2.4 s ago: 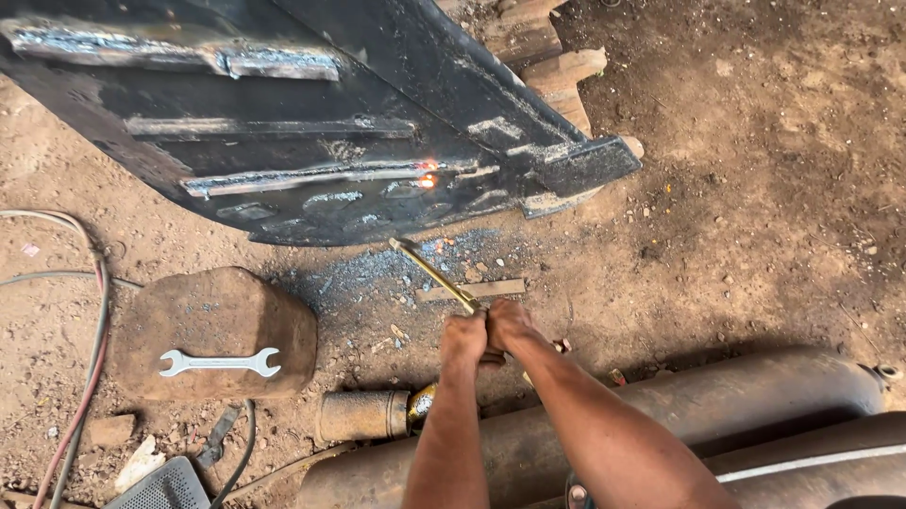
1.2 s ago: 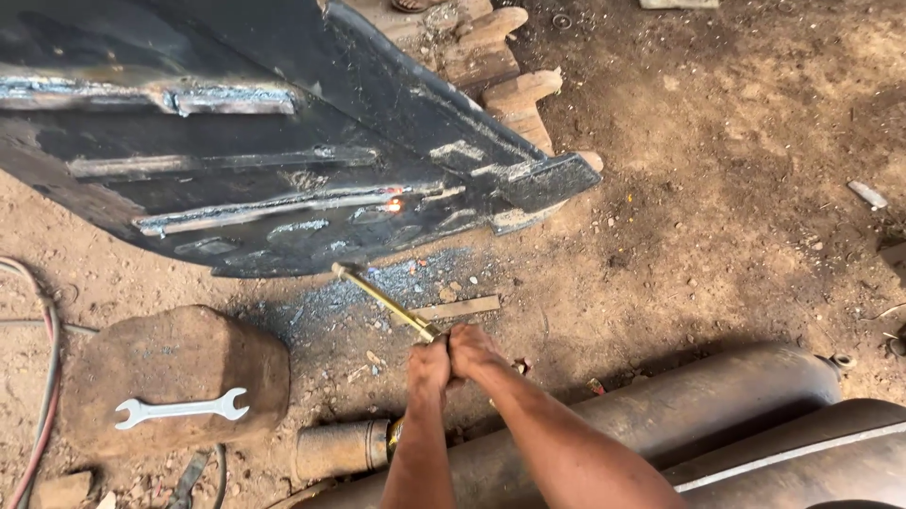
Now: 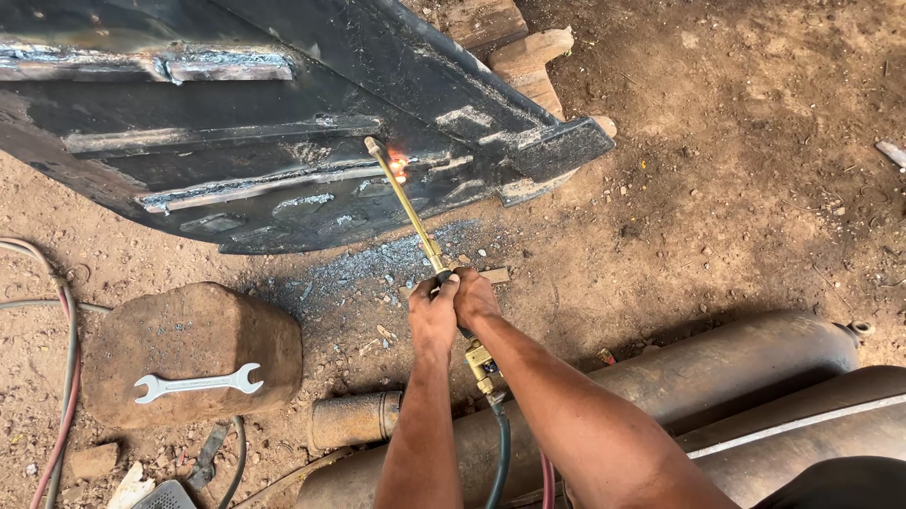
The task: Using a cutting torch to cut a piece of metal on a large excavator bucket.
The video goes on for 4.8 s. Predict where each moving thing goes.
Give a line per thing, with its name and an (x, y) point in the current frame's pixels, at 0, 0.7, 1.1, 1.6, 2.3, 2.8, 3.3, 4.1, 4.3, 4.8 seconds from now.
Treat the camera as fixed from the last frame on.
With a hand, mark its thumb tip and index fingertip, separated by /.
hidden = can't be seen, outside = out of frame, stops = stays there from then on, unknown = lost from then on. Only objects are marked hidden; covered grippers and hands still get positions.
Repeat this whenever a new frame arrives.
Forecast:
right hand: (455, 282)/(452, 283) (449, 290)/(449, 280) (459, 289)/(455, 264) (451, 289)/(451, 273) (446, 291)/(453, 286) stops

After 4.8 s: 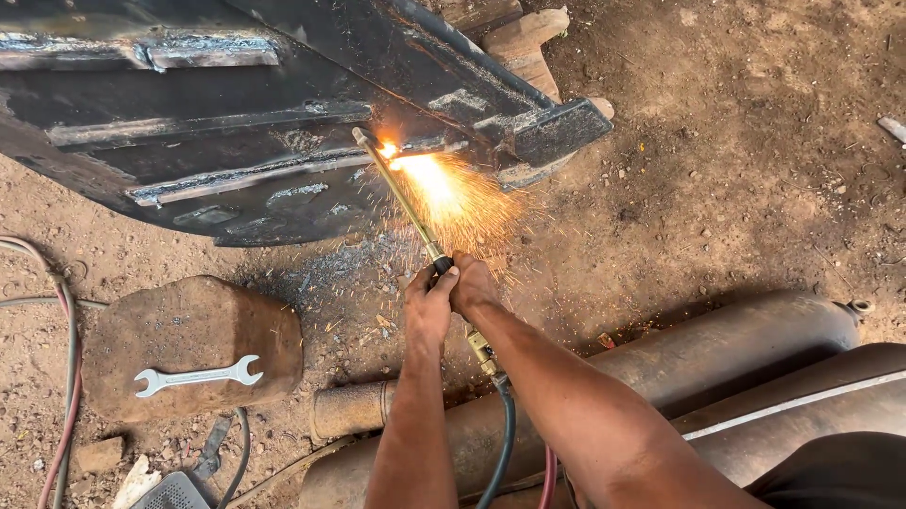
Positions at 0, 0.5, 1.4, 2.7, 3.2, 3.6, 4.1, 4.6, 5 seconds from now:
left hand: (452, 272)/(443, 265) (457, 271)/(449, 260) (471, 274)/(459, 262) (464, 271)/(453, 257) (469, 273)/(455, 258) stops

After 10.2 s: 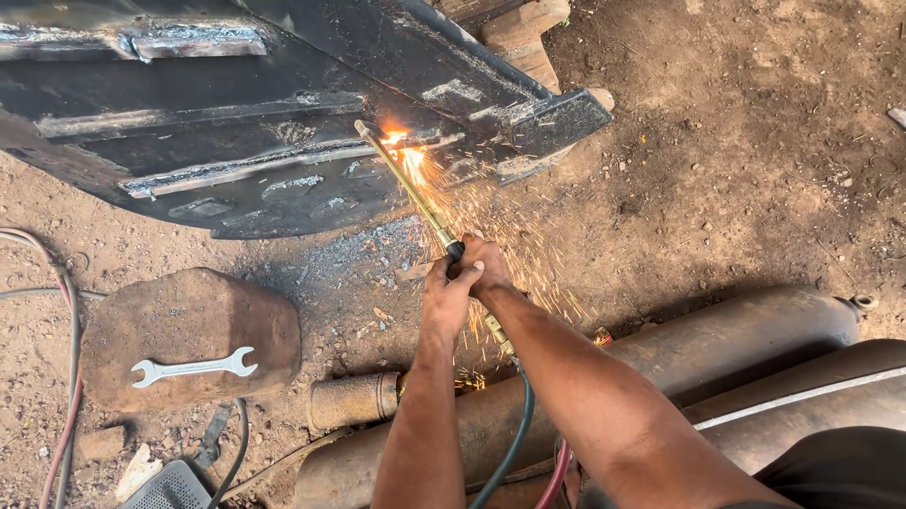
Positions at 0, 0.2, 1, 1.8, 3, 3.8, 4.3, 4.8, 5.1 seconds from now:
brass cutting torch: (449, 240) (447, 242) (448, 240) (447, 236) (470, 268) (437, 291) (431, 283) stops
left hand: (478, 266)/(462, 253) (478, 266)/(462, 253) (479, 267)/(461, 251) (477, 259)/(459, 260) (477, 262)/(485, 267) (441, 283)/(448, 288) (439, 274)/(443, 285) stops
right hand: (451, 269)/(465, 256) (448, 270)/(462, 256) (450, 266)/(463, 256) (459, 257)/(461, 245) (501, 259)/(501, 220) (583, 110)/(580, 120) outside/(372, 462) outside (501, 322)/(511, 318)

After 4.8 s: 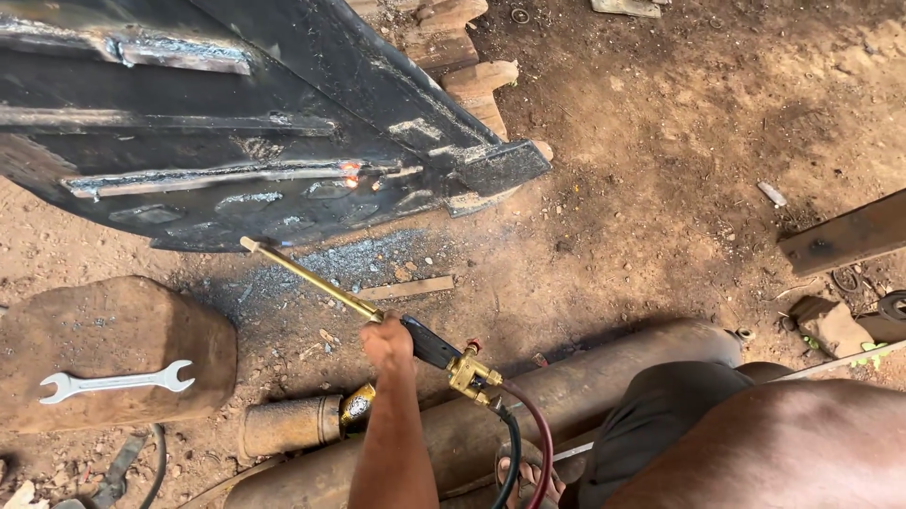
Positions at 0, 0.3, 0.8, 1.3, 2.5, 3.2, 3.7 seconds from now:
right hand: outside (470, 363)/(477, 358) (523, 358)/(528, 355) (525, 311)/(529, 309) (553, 278)/(560, 277) outside/(549, 499) (489, 498)/(462, 452)

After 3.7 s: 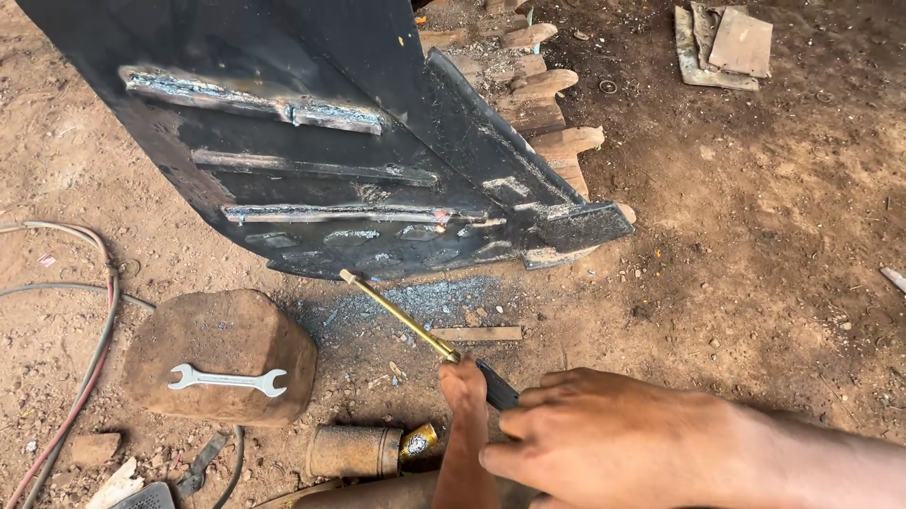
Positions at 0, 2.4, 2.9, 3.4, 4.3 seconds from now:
brass cutting torch: (456, 358) (463, 357) (467, 358) (473, 355) (490, 364)
right hand: (545, 507)/(522, 462) (474, 397)/(482, 379) (475, 397)/(484, 379) (483, 395)/(490, 381) (503, 398)/(510, 397)

